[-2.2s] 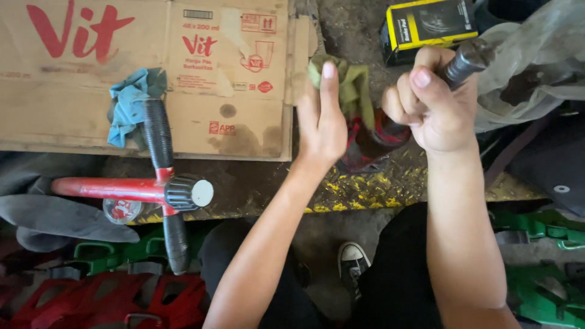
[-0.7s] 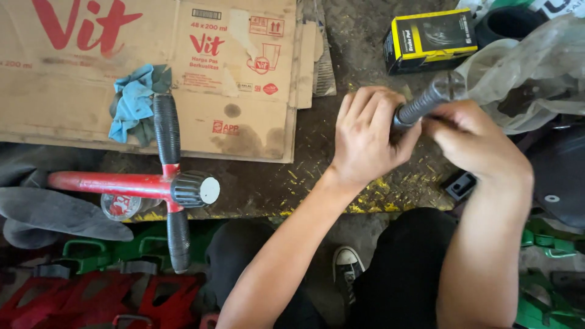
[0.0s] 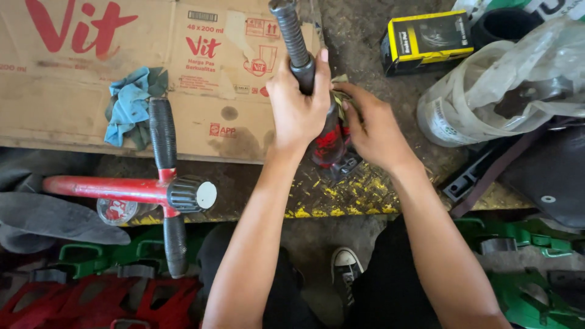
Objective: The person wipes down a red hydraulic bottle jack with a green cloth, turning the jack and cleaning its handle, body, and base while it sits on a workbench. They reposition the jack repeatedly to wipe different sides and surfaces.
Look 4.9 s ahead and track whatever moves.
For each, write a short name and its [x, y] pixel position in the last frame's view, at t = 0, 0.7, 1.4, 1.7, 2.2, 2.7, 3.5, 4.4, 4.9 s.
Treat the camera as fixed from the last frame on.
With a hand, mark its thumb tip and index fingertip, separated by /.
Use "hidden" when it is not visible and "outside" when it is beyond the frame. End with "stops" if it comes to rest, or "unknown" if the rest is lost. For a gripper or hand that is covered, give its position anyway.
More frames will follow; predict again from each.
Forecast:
green cloth: [341, 99] [348, 101] [348, 130] [348, 136] [346, 131] [358, 129] [356, 139] [345, 97] [343, 94]
left hand: [324, 54]/[315, 67] [317, 52]/[305, 59] [321, 53]/[307, 68] [319, 52]/[306, 66] [316, 54]/[304, 62] [322, 56]/[307, 70] [324, 56]/[310, 69] [323, 53]/[310, 66] [327, 55]/[313, 65]
right hand: [346, 105]/[339, 85] [340, 97]/[338, 85] [358, 117]/[347, 112] [349, 132]/[346, 111] [347, 132]/[350, 122] [364, 128]/[363, 116] [360, 144]/[357, 125] [339, 110]/[337, 90] [341, 86]/[336, 89]

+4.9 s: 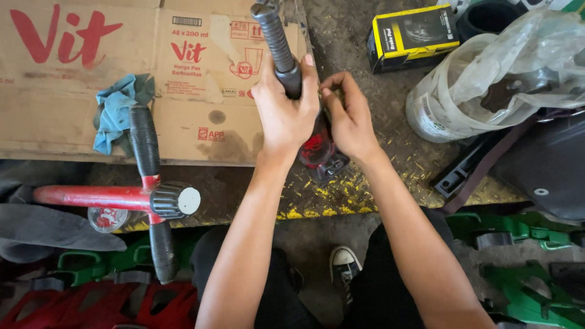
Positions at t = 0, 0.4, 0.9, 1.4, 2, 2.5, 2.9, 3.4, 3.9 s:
red hydraulic bottle jack: [304, 111] [295, 109] [285, 98] [304, 112] [313, 125] [308, 111] [303, 106] [299, 100] [300, 100]
green cloth: [331, 95] [320, 96] [305, 91] hidden hidden [330, 114] [320, 115] [313, 90] [329, 91]
left hand: [311, 57]/[298, 67] [299, 56]/[295, 68] [286, 49]/[285, 60] [312, 60]/[314, 85] [339, 87]/[337, 82] [330, 57]/[327, 77] [324, 52]/[308, 69] [299, 43]/[306, 60] [300, 45]/[303, 62]
right hand: [328, 88]/[324, 90] [291, 151]/[318, 102] [312, 120]/[309, 82] [327, 95]/[320, 95] [342, 120]/[315, 101] [322, 126]/[342, 89] [311, 121]/[319, 84] [310, 114]/[318, 78] [323, 108]/[330, 86]

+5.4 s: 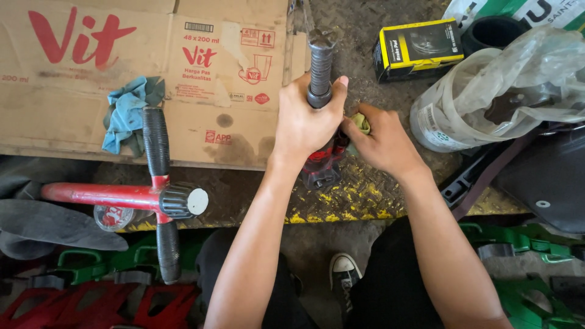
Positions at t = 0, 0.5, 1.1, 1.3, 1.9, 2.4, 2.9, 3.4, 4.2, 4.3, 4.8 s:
left hand: [342, 80]/[326, 100] [342, 81]/[325, 101] [345, 83]/[333, 101] [345, 83]/[332, 100] [345, 82]/[329, 100] [341, 80]/[328, 97] [342, 80]/[328, 98] [345, 85]/[336, 97] [341, 80]/[330, 94] [337, 73]/[326, 91] [350, 68]/[332, 83]
right hand: [344, 122]/[357, 128] [343, 124]/[354, 125] [352, 120]/[345, 107] [350, 126]/[340, 115] [350, 121]/[340, 106] [347, 118]/[360, 115] [390, 99]/[371, 126] [352, 116]/[349, 101] [356, 115]/[358, 111] [355, 114]/[357, 111] [351, 107]/[355, 94]

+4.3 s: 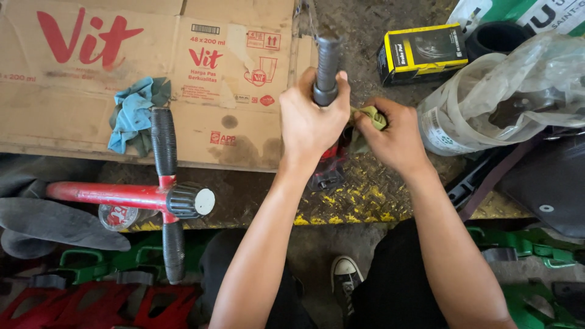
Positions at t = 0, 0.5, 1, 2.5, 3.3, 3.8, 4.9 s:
red hydraulic bottle jack: [326, 122] [328, 123] [328, 124] [326, 119] [324, 111] stops
green cloth: [367, 122] [359, 114] [366, 97] [351, 92] [338, 74] [320, 60] [302, 76]
left hand: [343, 76]/[331, 94] [356, 71]/[337, 85] [360, 83]/[349, 87] [361, 94]/[343, 87] [347, 81]/[332, 64] [339, 68]/[311, 45] [288, 54]/[275, 56]
right hand: [359, 116]/[361, 114] [355, 110]/[359, 97] [365, 108]/[378, 88] [320, 147]/[361, 93] [329, 127]/[362, 99] [322, 134]/[360, 91] [321, 136]/[341, 104]

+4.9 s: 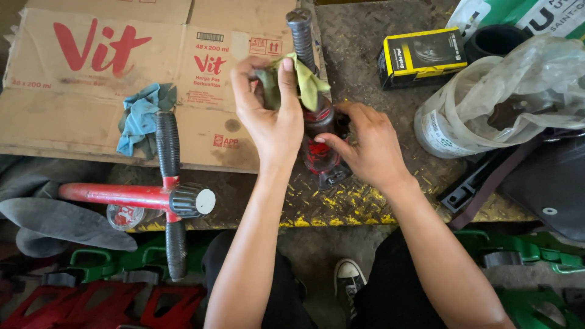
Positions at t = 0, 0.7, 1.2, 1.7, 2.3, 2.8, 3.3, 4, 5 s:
red hydraulic bottle jack: [318, 115] [317, 115] [317, 114] [326, 130] [322, 134] [320, 138] [324, 154] [336, 138] [323, 138]
green cloth: [297, 82] [309, 84] [309, 87] [328, 112] [317, 112] [328, 125] [323, 138] [331, 114] [348, 133]
left hand: [283, 62]/[272, 64] [323, 81]/[308, 67] [323, 90]/[300, 71] [349, 107]/[340, 104] [360, 117]/[346, 106] [344, 134]/[342, 115] [315, 131]/[315, 101] [321, 117]/[315, 95] [312, 91]/[326, 96]
right hand: [318, 140]/[337, 109] [329, 138]/[337, 108] [331, 139]/[335, 108] [338, 153]/[345, 114] [330, 161]/[331, 133] [356, 141]/[359, 133] [356, 155]/[350, 146] [361, 134]/[365, 126] [351, 122]/[354, 108]

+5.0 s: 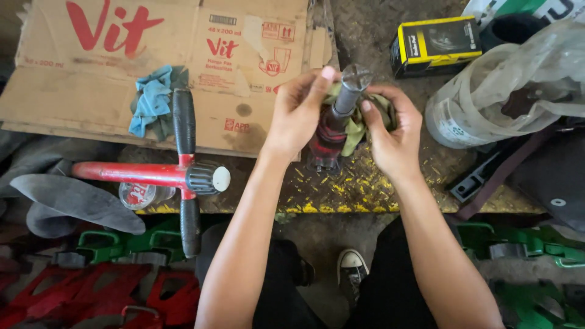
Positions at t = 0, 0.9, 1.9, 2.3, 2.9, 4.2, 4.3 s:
green cloth: [362, 117] [345, 132] [346, 126] [348, 126] [337, 132] [355, 123] [351, 124]
left hand: [328, 72]/[342, 78] [332, 73]/[345, 74] [297, 73]/[344, 76] [366, 130]/[319, 95] [313, 116]/[309, 111] [361, 123]/[341, 87] [360, 121]/[342, 86]
right hand: [365, 105]/[370, 91] [361, 92]/[342, 82] [340, 137]/[370, 92] [315, 129]/[376, 106] [320, 121]/[386, 74] [378, 91]/[360, 51] [376, 89]/[363, 51]

